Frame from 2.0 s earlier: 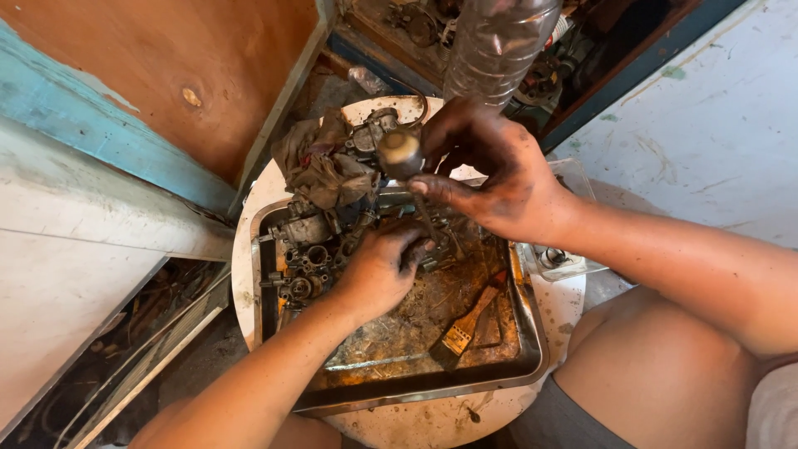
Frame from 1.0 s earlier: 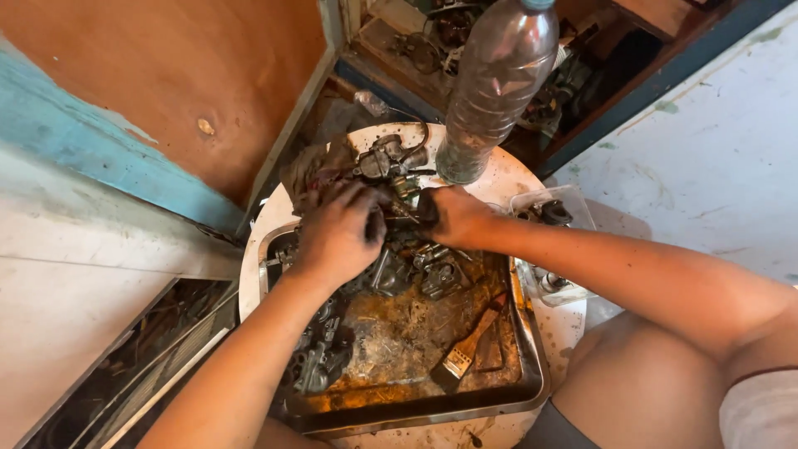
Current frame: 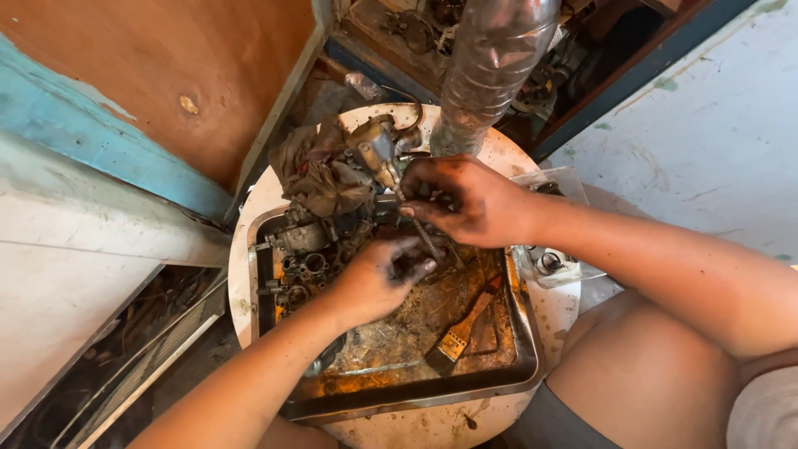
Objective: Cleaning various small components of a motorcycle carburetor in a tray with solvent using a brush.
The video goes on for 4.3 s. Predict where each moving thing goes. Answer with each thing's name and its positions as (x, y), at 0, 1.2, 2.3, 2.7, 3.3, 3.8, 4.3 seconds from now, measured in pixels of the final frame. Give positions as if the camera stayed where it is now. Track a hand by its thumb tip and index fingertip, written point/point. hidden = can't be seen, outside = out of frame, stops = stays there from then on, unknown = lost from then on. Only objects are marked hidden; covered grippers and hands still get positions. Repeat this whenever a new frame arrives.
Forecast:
screwdriver with a worn round handle: (397, 190) (418, 204) (406, 211) (413, 212) (417, 221) (410, 216) (425, 222)
small grey metal carburetor body: (430, 256) (442, 264) (438, 263) (438, 265) stops
left hand: (419, 282)/(430, 262) (431, 271)/(438, 270) (432, 265)/(439, 259) (436, 258)/(438, 248) (429, 257)/(430, 251) (441, 255)/(438, 241) (447, 256)/(443, 241)
right hand: (407, 213)/(406, 216) (401, 235)/(392, 155) (409, 213)/(393, 188) (406, 234)/(398, 184) (417, 225)/(397, 196) (402, 240)/(399, 195) (406, 240)/(416, 199)

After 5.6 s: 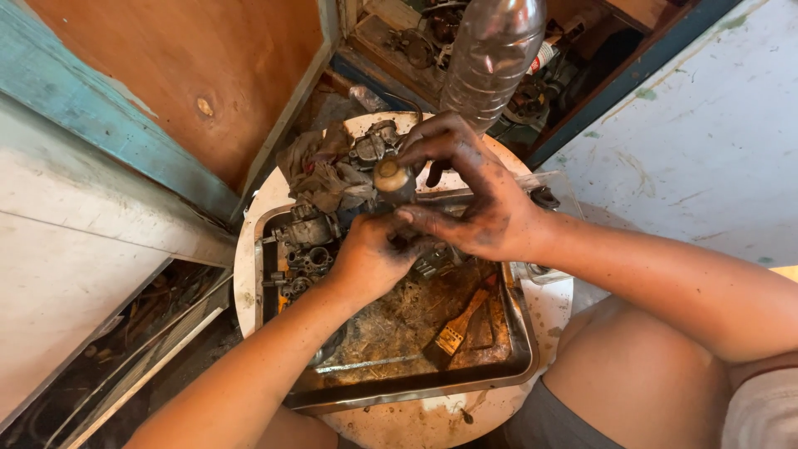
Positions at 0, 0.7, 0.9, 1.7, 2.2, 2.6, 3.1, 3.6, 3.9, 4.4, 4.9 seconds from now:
screwdriver with a worn round handle: (398, 190) (436, 202) (421, 198) (429, 189) (479, 156) (485, 152) (484, 146) (492, 217) (496, 221) (482, 210) (498, 211)
small grey metal carburetor body: (435, 258) (435, 260) (437, 258) (440, 253) (438, 253) (437, 255) (434, 257) (424, 246) (421, 250) (429, 253) (429, 253)
left hand: (433, 241)/(430, 233) (438, 245)/(435, 239) (439, 248)/(437, 236) (428, 266)/(436, 241) (421, 264)/(436, 235) (433, 264)/(434, 246) (414, 250)/(403, 251) (374, 346)/(384, 330) (367, 348)/(355, 342) (338, 360)/(344, 330) (347, 364)/(352, 339)
right hand: (402, 214)/(399, 161) (398, 221)/(398, 175) (410, 221)/(418, 161) (414, 213)/(406, 142) (458, 158)/(479, 88) (465, 149)/(487, 83) (460, 143)/(475, 86) (433, 268)/(420, 223) (440, 268)/(408, 222) (449, 211)/(434, 204) (461, 235)/(456, 213)

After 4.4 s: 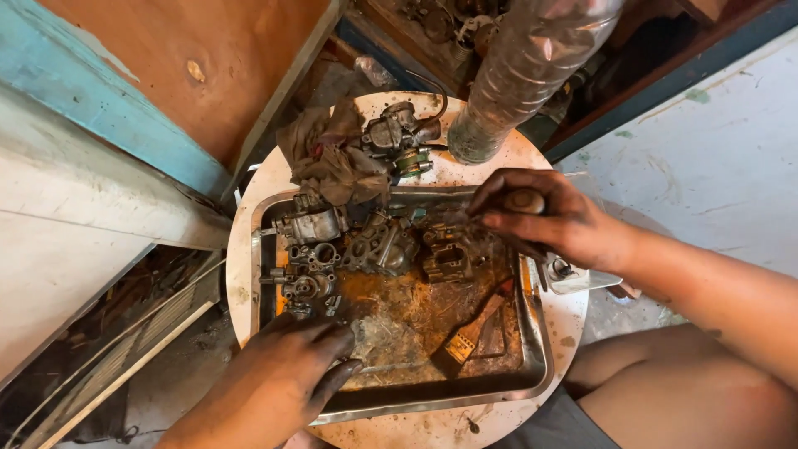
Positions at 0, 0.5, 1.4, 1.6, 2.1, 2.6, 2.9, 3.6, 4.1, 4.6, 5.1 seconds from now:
screwdriver with a worn round handle: (530, 227) (550, 229) (497, 270) (473, 294) (431, 337) (438, 323) stops
clear plastic bottle with a blue cap: (526, 69) (526, 69) (526, 69) (526, 69) (526, 69) (526, 69) (530, 59) (516, 144) (527, 154) stops
small thin brass jet tube: hidden (492, 265) (373, 289) (378, 288) (390, 283) (403, 279) (411, 275) (409, 280) stops
left hand: (348, 377)/(354, 343) (358, 383)/(364, 354) (391, 308)/(399, 305) (373, 350)/(399, 323) (375, 371)/(388, 382) (378, 333)/(422, 294) (413, 268)/(430, 259) (406, 272)/(418, 267) (416, 273)/(428, 275) stops
right hand: (494, 227)/(474, 215) (508, 257)/(501, 229) (501, 301)/(476, 283) (499, 354)/(439, 321) (468, 346)/(412, 343) (557, 97)/(659, 28) (496, 121)/(566, 22) (525, 136)/(455, 154) (534, 148)/(470, 157) (530, 156)/(469, 154) (534, 149)/(470, 150)

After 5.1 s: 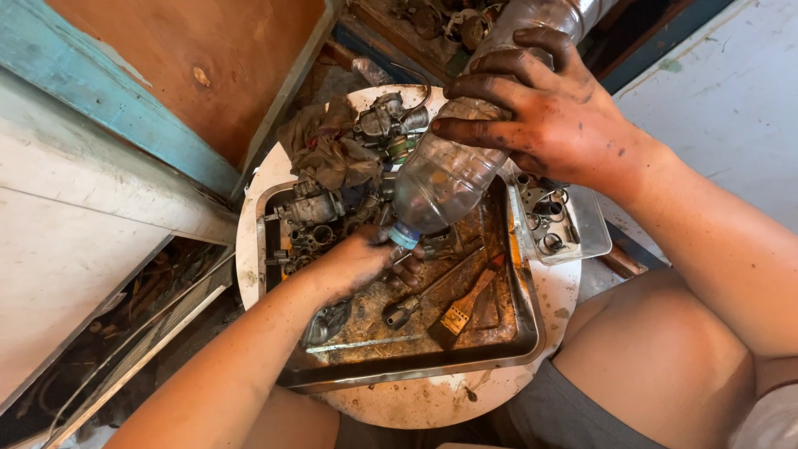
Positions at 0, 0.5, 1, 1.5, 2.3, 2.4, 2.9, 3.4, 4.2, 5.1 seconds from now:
clear plastic bottle with a blue cap: (490, 122) (491, 110) (490, 110) (488, 111) (499, 109) (499, 108) (497, 121) (495, 121) (504, 109) (489, 120)
left hand: (406, 247)/(418, 254) (410, 247)/(425, 252) (396, 208)/(431, 240) (388, 205)/(444, 246) (373, 199)/(437, 245) (372, 196)/(434, 244) (371, 197)/(429, 225) (372, 196)/(433, 233) (405, 243)/(419, 236) (400, 225)/(421, 235)
right hand: (494, 118)/(433, 121) (498, 143)/(462, 81) (491, 146)/(466, 75) (485, 150)/(463, 77) (504, 98)/(451, 113) (502, 99)/(449, 114) (494, 118)/(442, 128) (505, 116)/(441, 120) (526, 134)/(458, 104) (523, 133)/(440, 109)

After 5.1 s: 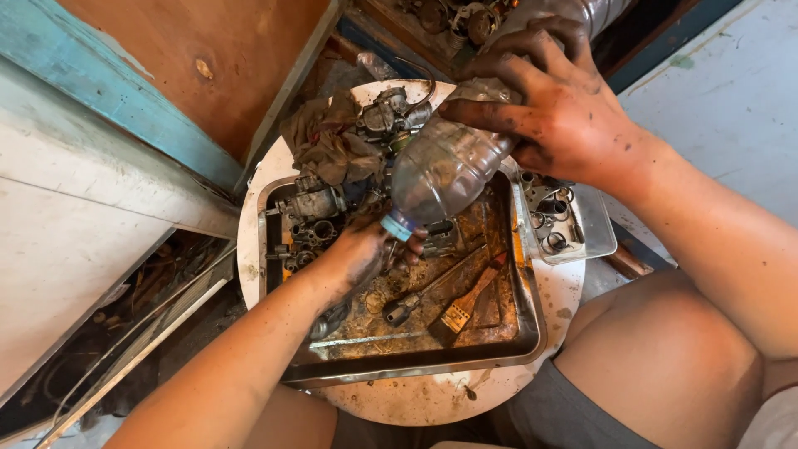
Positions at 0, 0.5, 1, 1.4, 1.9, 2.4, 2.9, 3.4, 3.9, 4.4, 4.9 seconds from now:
clear plastic bottle with a blue cap: (493, 115) (488, 116) (484, 116) (493, 107) (497, 97) (512, 94) (487, 102) (495, 106) (505, 108) stops
small thin brass jet tube: hidden (396, 252) (398, 253) (397, 251) (397, 250) (395, 248) (400, 251) (405, 254) (381, 239) stops
left hand: (401, 221)/(422, 232) (371, 189)/(426, 232) (375, 195)/(426, 234) (372, 191)/(426, 235) (372, 190)/(425, 237) (367, 187)/(424, 235) (426, 230)/(415, 261) (386, 198)/(434, 238) (356, 180)/(410, 228) (350, 175)/(404, 228) (351, 175)/(407, 230)
right hand: (527, 129)/(442, 103) (500, 113)/(436, 108) (475, 107)/(437, 103) (483, 101)/(441, 96) (520, 97)/(457, 83) (539, 111)/(481, 82) (496, 142)/(487, 55) (507, 149)/(477, 66) (530, 108)/(469, 92) (535, 121)/(468, 99) (539, 126)/(470, 98)

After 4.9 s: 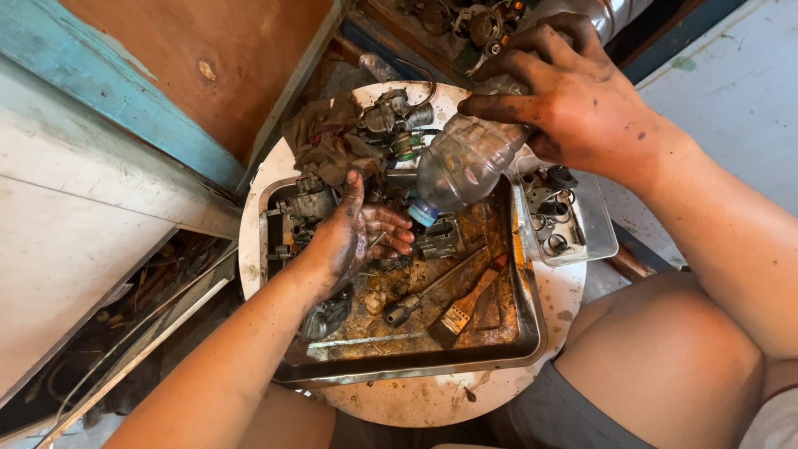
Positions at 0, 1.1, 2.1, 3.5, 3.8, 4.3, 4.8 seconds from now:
clear plastic bottle with a blue cap: (501, 115) (497, 124) (504, 106) (492, 72) (496, 74) (505, 78) (532, 80)
small thin brass jet tube: (377, 239) (378, 242) (373, 237) (383, 221) (403, 231) (386, 229) (387, 240)
left hand: (349, 177)/(406, 231) (353, 180)/(403, 229) (346, 175)/(404, 229) (382, 245)/(401, 210) (410, 246)/(415, 232) (393, 243)/(395, 233) (386, 261)/(392, 249)
right hand: (537, 128)/(467, 100) (524, 136)/(450, 116) (533, 136)/(469, 87) (474, 102)/(513, 19) (484, 105)/(515, 30) (492, 117)/(522, 41) (516, 125)/(528, 63)

